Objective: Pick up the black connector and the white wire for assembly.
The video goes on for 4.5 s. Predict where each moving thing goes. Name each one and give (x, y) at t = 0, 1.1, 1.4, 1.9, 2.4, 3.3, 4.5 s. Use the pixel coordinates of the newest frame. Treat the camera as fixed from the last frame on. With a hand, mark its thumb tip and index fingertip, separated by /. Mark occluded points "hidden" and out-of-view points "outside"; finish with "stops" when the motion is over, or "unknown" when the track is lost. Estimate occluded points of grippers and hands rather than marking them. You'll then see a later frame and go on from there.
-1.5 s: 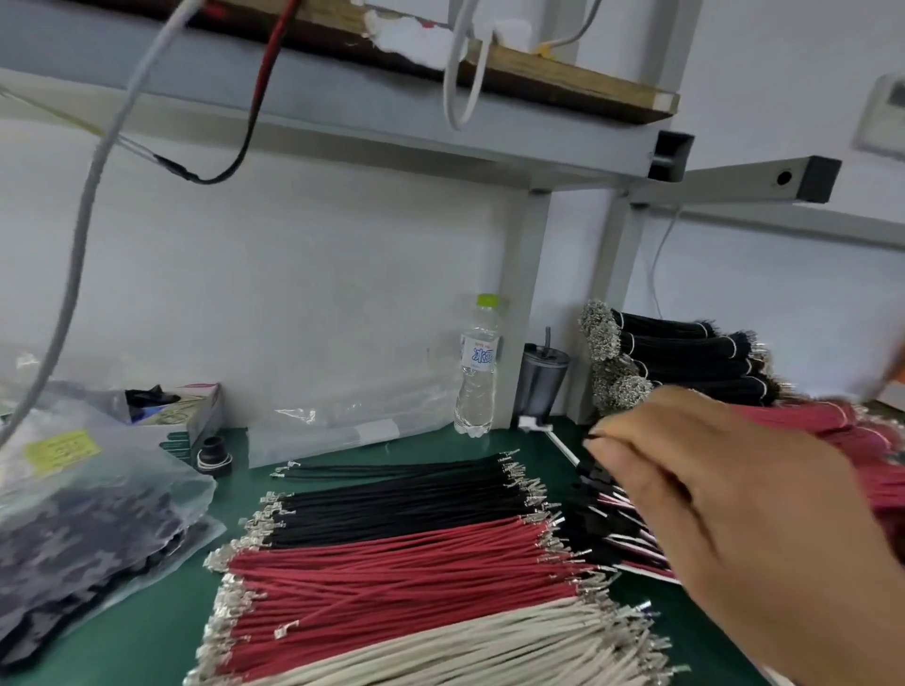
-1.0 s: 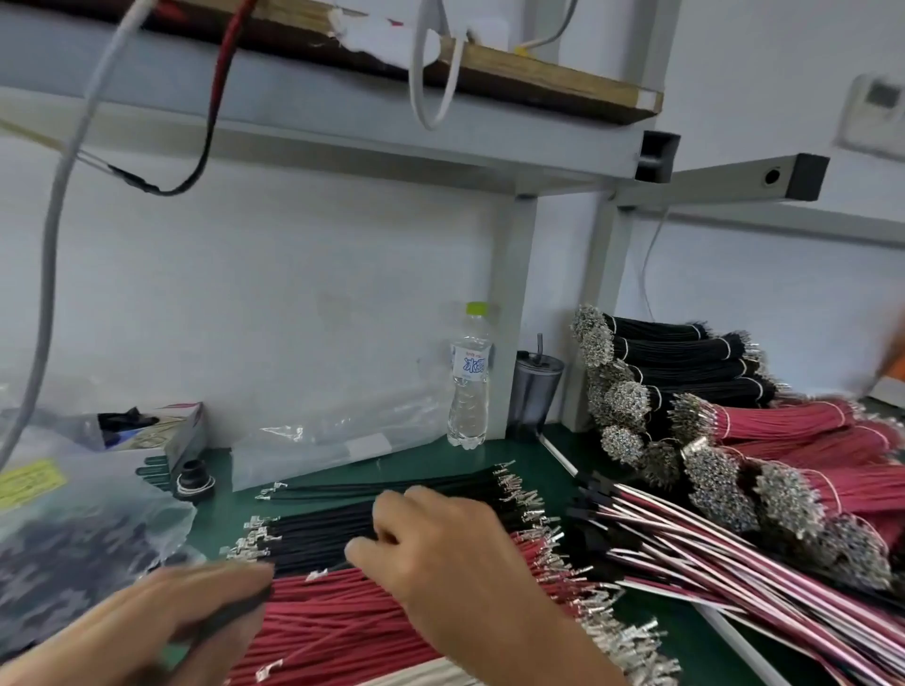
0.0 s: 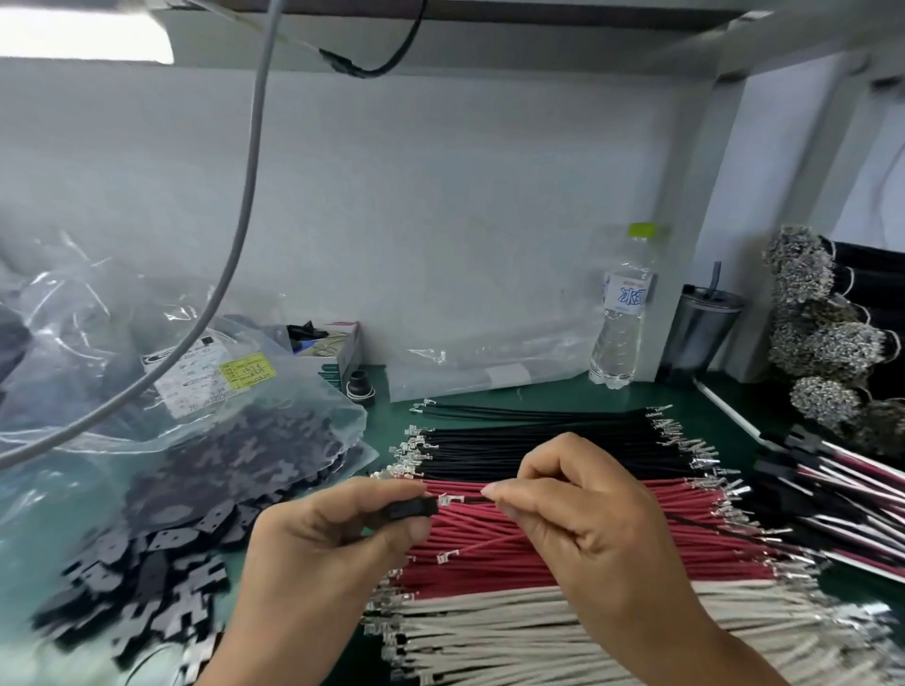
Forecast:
black plastic connector: (409, 508) (416, 535) (434, 532) (435, 523) (408, 498) (427, 508) (436, 538)
black wire: (477, 499) (463, 529) (472, 524) (465, 517) (675, 526) (687, 513) hidden
red wire: hidden hidden hidden hidden (471, 519) (723, 608) (826, 593)
left hand: (432, 545)/(425, 496) (448, 555)/(454, 519) (452, 562)/(456, 506) (446, 546)/(452, 501) (404, 505)/(409, 473) (415, 507)/(431, 496) (437, 543)/(438, 535)
right hand: (504, 495)/(485, 481) (480, 524)/(467, 517) (480, 521)/(476, 514) (483, 504)/(484, 495) (479, 513)/(480, 518) (498, 495)/(488, 495) (506, 523)/(493, 536)

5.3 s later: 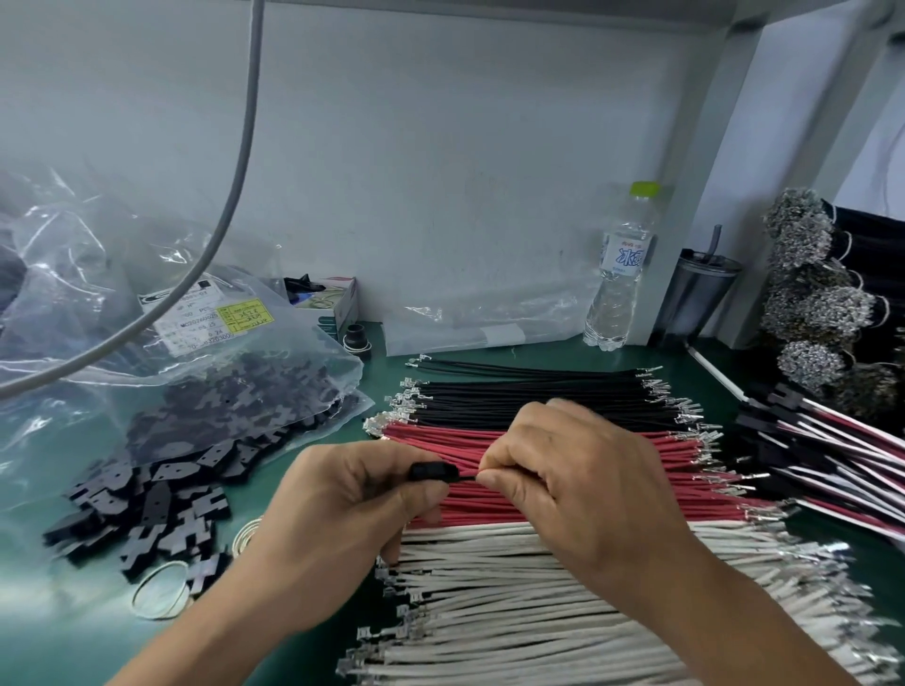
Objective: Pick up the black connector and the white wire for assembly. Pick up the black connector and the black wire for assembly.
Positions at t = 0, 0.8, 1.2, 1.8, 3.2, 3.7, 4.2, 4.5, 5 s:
black plastic connector: (433, 471) (410, 449) (413, 450) (421, 462) outside (783, 278) (777, 404) hidden hidden
black wire: (467, 478) hidden hidden hidden (826, 61) hidden hidden hidden hidden
red wire: (470, 474) hidden hidden hidden (843, 43) outside hidden hidden hidden
white wire: hidden (465, 467) (462, 460) (455, 464) (884, 68) outside (864, 402) hidden hidden
black plastic connector: hidden hidden hidden hidden hidden hidden (262, 403) (316, 420) (351, 432)
left hand: (439, 489)/(447, 480) (421, 473)/(426, 448) (428, 480)/(437, 453) (438, 486)/(446, 467) (251, 453)/(243, 436) unknown
right hand: (475, 470)/(492, 476) (475, 471)/(471, 482) (475, 468)/(472, 467) (473, 456)/(472, 463) (874, 139)/(829, 137) outside outside/(888, 417) (804, 380)/(789, 375) (446, 403)/(445, 405)

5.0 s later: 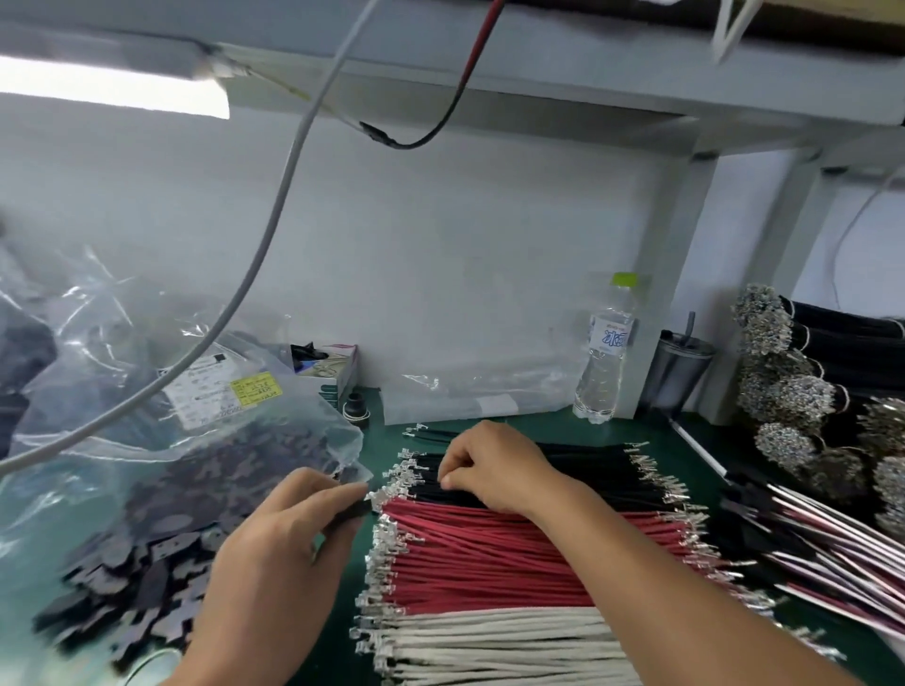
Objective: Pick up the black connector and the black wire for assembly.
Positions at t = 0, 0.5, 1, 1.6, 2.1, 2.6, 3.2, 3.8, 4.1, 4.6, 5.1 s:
black plastic connector: (349, 511) (347, 518) (344, 518) (346, 515) (344, 513) (351, 515) (391, 540) (398, 558) (401, 551) (400, 558) (405, 532)
black wire: hidden hidden hidden hidden (559, 398) (476, 335) (453, 526) (433, 553) (441, 543) (434, 551) (439, 526)
left hand: (359, 540)/(372, 498) (364, 541)/(374, 508) (362, 538)/(373, 506) (364, 542)/(375, 508) (364, 535)/(370, 507) (376, 538)/(382, 512) (408, 557)/(419, 538) (418, 574)/(427, 551) (417, 568)/(427, 546) (420, 576)/(429, 550) (417, 549)/(426, 516)
right hand: (440, 478)/(439, 479) (445, 467)/(441, 461) (447, 488)/(447, 478) (454, 471)/(445, 464) (532, 333)/(515, 332) (487, 342)/(473, 331) (474, 519)/(460, 515) (450, 536)/(439, 541) (452, 539)/(449, 540) (441, 542)/(447, 552) (452, 516)/(456, 513)

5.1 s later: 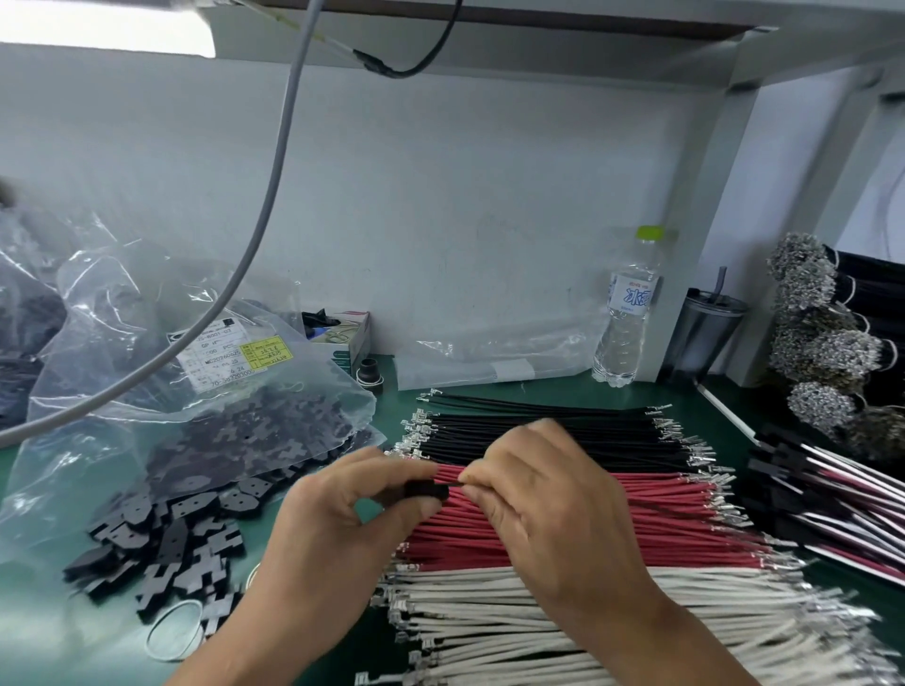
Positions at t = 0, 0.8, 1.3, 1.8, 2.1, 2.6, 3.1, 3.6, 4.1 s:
black plastic connector: (421, 491) (378, 462) (395, 465) (400, 478) (401, 474) (394, 471) (408, 485) (412, 504) (408, 497)
black wire: (457, 485) (460, 470) hidden hidden hidden hidden hidden (450, 517) (448, 509)
red wire: hidden hidden (471, 472) (454, 480) (447, 473) (444, 471) (441, 484) (449, 510) (448, 503)
left hand: (434, 508)/(443, 475) (394, 470)/(392, 442) (382, 462)/(395, 457) (387, 462)/(409, 471) (387, 459)/(409, 470) (382, 448)/(403, 463) (394, 467)/(417, 477) (434, 520)/(428, 502) (428, 517)/(428, 496)
right hand: (469, 475)/(474, 473) (480, 502)/(480, 507) (496, 479)/(479, 471) (493, 487)/(463, 468) (489, 485)/(466, 465) (494, 486)/(463, 463) (472, 491)/(450, 474) (463, 506)/(468, 513) (462, 534)/(468, 532)

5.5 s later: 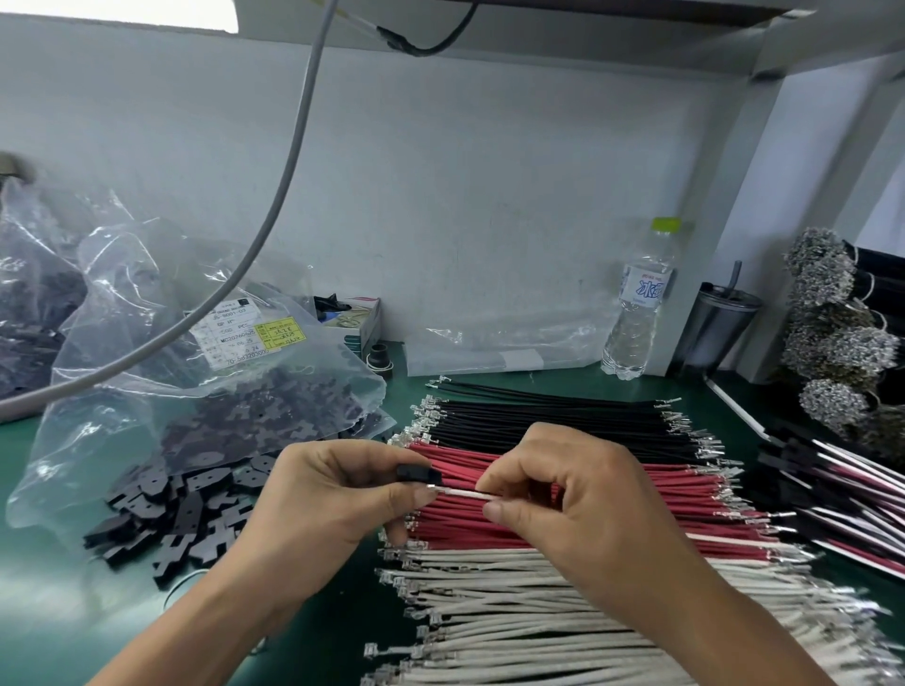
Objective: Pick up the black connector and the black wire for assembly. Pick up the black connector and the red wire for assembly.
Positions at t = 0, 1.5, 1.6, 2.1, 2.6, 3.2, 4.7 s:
black plastic connector: (416, 474) (419, 482) (419, 498) (424, 490) (426, 475) (797, 142) hidden
white wire: (471, 494) (464, 487) (460, 501) (459, 494) (458, 477) (899, 189) hidden
left hand: (432, 504)/(428, 469) (436, 510)/(429, 486) (442, 520)/(439, 496) (442, 513)/(438, 489) (434, 499)/(436, 474) (248, 497)/(262, 478) (372, 485)/(386, 454)
right hand: (481, 512)/(485, 497) (480, 501)/(483, 500) (476, 506)/(475, 510) (470, 502)/(474, 507) (471, 472)/(477, 483) outside (479, 432)/(478, 422)

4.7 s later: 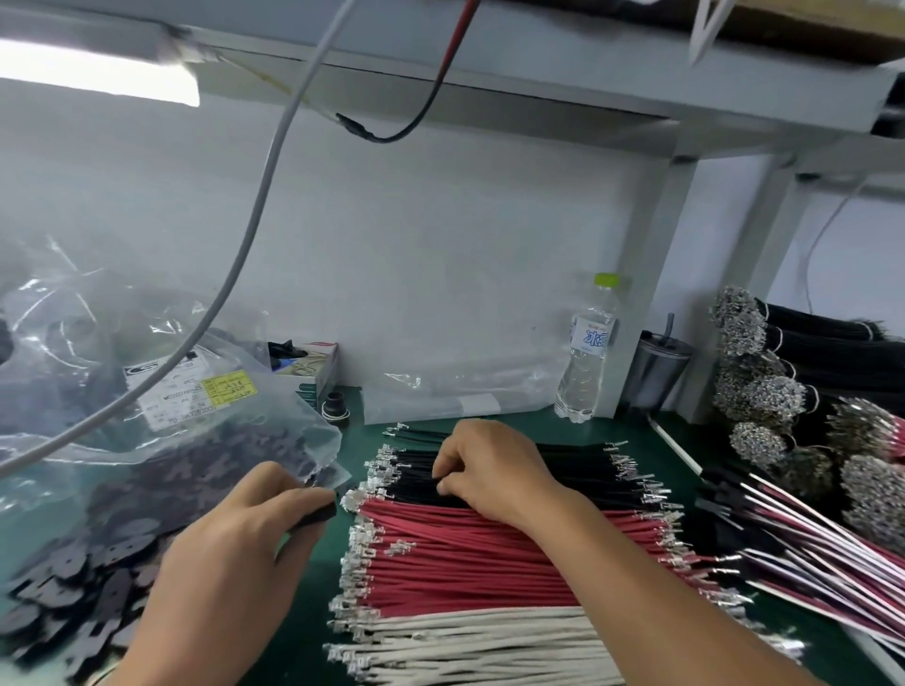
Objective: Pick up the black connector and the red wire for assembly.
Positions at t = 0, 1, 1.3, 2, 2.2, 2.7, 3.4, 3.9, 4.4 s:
black plastic connector: (317, 513) (361, 526) (373, 540) (385, 563) (387, 571) (380, 561) (346, 512) (362, 510) (384, 531)
black wire: hidden (449, 496) (440, 535) (442, 557) (428, 564) (418, 555) (410, 512) hidden hidden
left hand: (322, 548)/(337, 515) (379, 551)/(389, 518) (387, 561)/(397, 530) (405, 593)/(409, 559) (407, 590)/(418, 563) (404, 580)/(417, 549) (361, 528)/(359, 494) (356, 524)/(362, 496) (381, 534)/(385, 525)
right hand: (434, 484)/(433, 472) (476, 496)/(466, 487) (468, 527)/(454, 523) (460, 547)/(446, 548) (442, 557)/(433, 560) (427, 542)/(426, 547) (425, 564)/(423, 554) (444, 533)/(444, 540) (456, 528)/(443, 521)

